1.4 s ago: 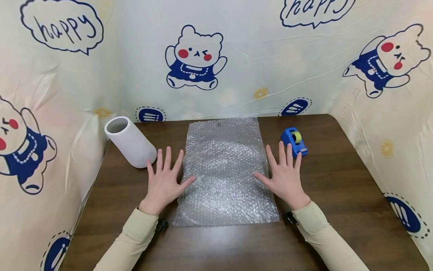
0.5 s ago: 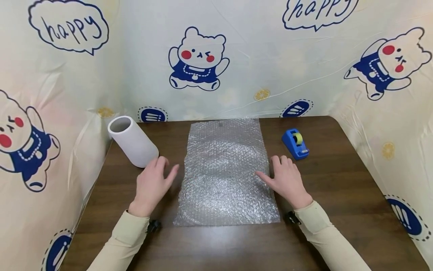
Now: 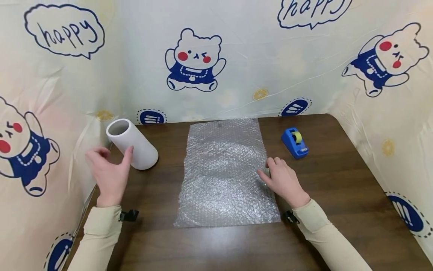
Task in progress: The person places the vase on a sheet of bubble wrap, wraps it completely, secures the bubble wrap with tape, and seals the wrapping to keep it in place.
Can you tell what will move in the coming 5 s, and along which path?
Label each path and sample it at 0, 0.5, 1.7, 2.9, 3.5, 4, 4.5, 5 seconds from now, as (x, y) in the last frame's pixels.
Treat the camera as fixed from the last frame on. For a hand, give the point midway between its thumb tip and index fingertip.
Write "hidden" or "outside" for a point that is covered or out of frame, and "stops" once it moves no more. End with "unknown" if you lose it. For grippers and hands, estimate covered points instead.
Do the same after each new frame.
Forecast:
white ceramic vase: (133, 145) (133, 145) (141, 146) (202, 166) (217, 174) (221, 174) (226, 177) (229, 188)
left hand: (114, 149) (112, 132) (121, 131) (177, 154) (190, 162) (193, 163) (193, 167) (199, 184)
right hand: (257, 171) (258, 171) (262, 173) (243, 172) (230, 181) (231, 181) (238, 182) (241, 188)

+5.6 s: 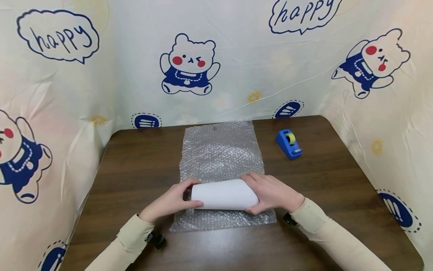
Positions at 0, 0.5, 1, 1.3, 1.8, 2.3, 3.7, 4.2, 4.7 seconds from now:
left hand: (196, 194) (196, 195) (206, 207) (209, 230) (208, 227) (213, 206) (209, 195) (211, 210) (213, 195)
right hand: (237, 195) (236, 196) (236, 194) (236, 193) (236, 193) (236, 193) (225, 194) stops

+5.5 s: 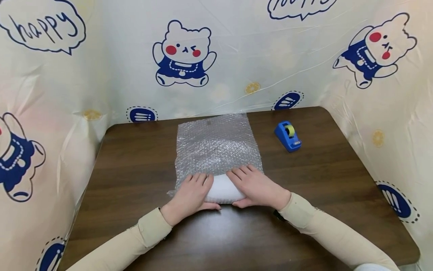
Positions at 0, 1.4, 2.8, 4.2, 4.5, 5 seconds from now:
left hand: (210, 193) (209, 189) (207, 189) (203, 183) (206, 191) (206, 182)
right hand: (223, 189) (222, 191) (216, 198) (216, 186) (215, 184) (215, 182)

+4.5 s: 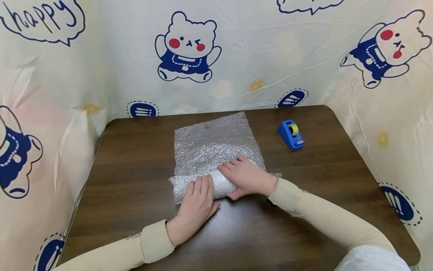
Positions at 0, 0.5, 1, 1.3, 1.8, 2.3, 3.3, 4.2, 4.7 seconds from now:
left hand: (208, 190) (207, 180) (205, 183) (205, 181) (206, 184) (209, 187) (211, 184) (210, 183) (210, 178)
right hand: (216, 182) (216, 180) (217, 178) (217, 175) (223, 178) (225, 179) (224, 180) (226, 182) (227, 182)

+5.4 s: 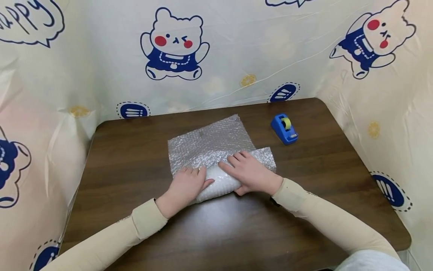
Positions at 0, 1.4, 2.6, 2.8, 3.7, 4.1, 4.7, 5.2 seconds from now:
white ceramic vase: (219, 180) (219, 173) (218, 168) (217, 167) (217, 165) (219, 171) (218, 169) (218, 167)
right hand: (220, 178) (216, 177) (214, 170) (214, 169) (211, 166) (213, 175) (213, 172) (212, 170)

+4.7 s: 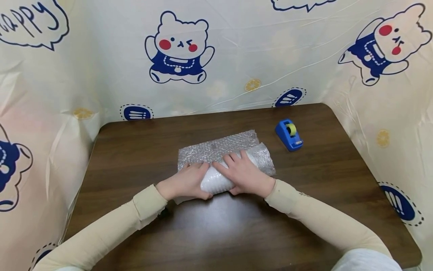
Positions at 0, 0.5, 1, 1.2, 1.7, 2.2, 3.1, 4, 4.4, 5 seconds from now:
right hand: (215, 178) (214, 176) (214, 175) (214, 176) (217, 174) (216, 173) (215, 169) (217, 177) (218, 175) (216, 172)

